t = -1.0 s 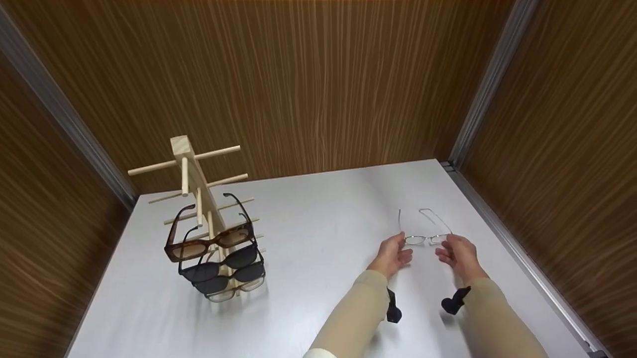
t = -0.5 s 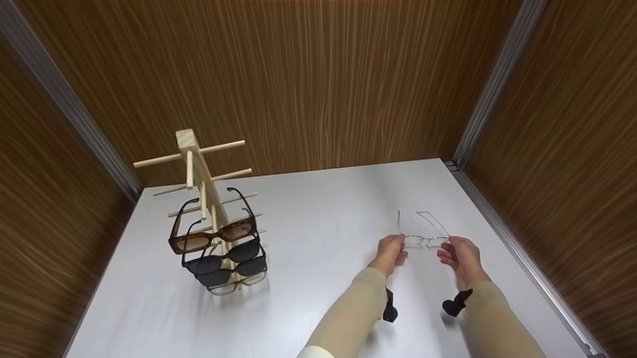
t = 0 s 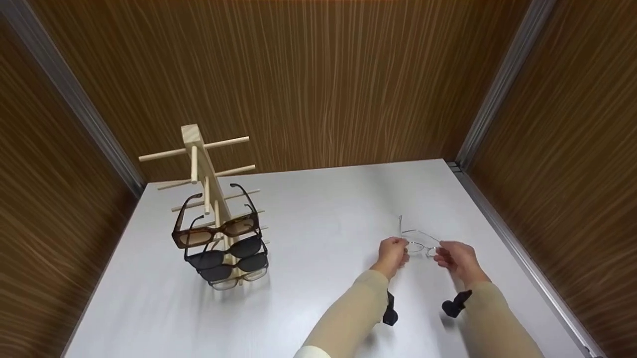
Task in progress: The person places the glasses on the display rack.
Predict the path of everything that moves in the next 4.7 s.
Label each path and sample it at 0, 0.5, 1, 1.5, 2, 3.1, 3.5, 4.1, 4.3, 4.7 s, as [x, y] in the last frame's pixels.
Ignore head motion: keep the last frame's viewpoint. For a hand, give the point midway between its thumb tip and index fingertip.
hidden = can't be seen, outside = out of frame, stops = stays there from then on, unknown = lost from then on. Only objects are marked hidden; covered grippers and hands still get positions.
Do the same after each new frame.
thin metal-framed eyeglasses: [423, 247] [421, 250] [411, 247] [399, 249] [388, 249] [366, 248] [360, 247] [352, 251] [349, 250] [341, 251]
left hand: [412, 239] [406, 239] [396, 237] [383, 236] [371, 237] [347, 236] [340, 236] [330, 240] [326, 241] [316, 241]
right hand: [445, 242] [445, 244] [437, 241] [426, 240] [416, 241] [394, 239] [389, 237] [382, 237] [379, 237] [373, 235]

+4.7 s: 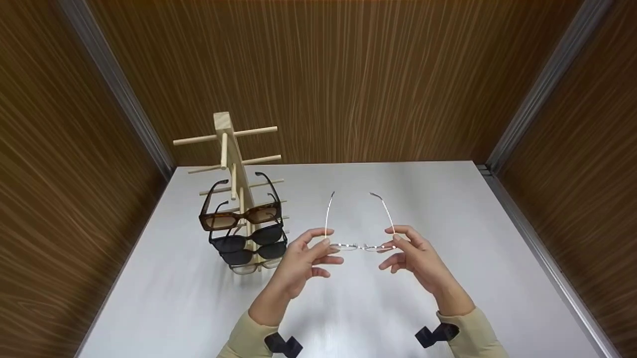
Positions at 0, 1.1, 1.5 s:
thin metal-framed eyeglasses: [360, 247] [325, 241] [305, 239]
left hand: [337, 235] [294, 229] [270, 228]
right hand: [394, 234] [364, 221] [344, 215]

